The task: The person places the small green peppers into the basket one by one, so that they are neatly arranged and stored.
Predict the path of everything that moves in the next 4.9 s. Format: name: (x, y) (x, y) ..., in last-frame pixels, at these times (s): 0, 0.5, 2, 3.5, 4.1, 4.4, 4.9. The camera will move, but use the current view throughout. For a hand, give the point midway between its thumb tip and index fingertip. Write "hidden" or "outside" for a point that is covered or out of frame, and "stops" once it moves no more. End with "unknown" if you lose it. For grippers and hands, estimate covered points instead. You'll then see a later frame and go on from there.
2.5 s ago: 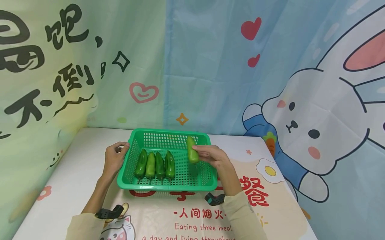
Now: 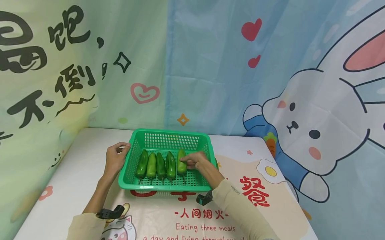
right hand: (189, 157) (191, 157) (192, 157) (193, 157) (201, 148) (212, 144) (228, 146)

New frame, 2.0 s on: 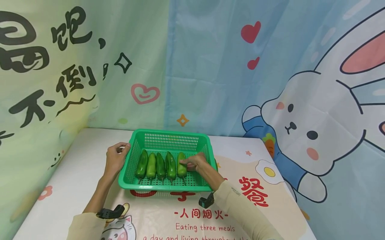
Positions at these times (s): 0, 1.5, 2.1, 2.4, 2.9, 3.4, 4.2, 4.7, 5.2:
right hand: (191, 158) (193, 158) (200, 148) (212, 144) (227, 146) (239, 150) (231, 160) (227, 161) (222, 162)

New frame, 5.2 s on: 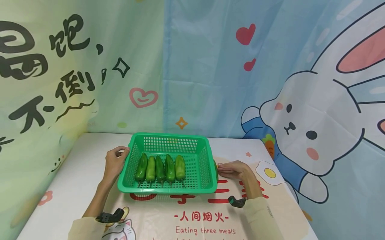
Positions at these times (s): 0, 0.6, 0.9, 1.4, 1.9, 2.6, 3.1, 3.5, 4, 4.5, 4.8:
dark green pepper: (216, 171) (216, 171) (216, 171) (216, 171) (216, 170) (216, 169) (218, 167) (219, 165) (221, 163) (221, 160) (221, 158)
right hand: (222, 163) (218, 165) (218, 165) (219, 166) (219, 167) (219, 166) (221, 164) (224, 162) (226, 160) (227, 157) (227, 155)

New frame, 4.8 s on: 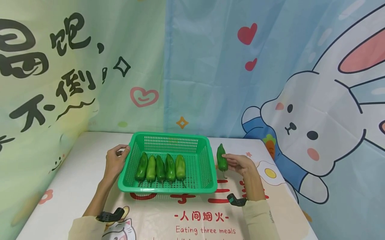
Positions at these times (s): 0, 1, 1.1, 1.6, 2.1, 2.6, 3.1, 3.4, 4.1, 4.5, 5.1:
dark green pepper: (222, 158) (217, 155) (217, 155) (212, 154) (207, 153) (201, 153) (194, 154) (192, 155) (188, 159) (189, 162) (189, 163)
right hand: (227, 155) (222, 152) (222, 152) (217, 151) (211, 150) (206, 150) (199, 151) (198, 152) (195, 156) (195, 158) (195, 159)

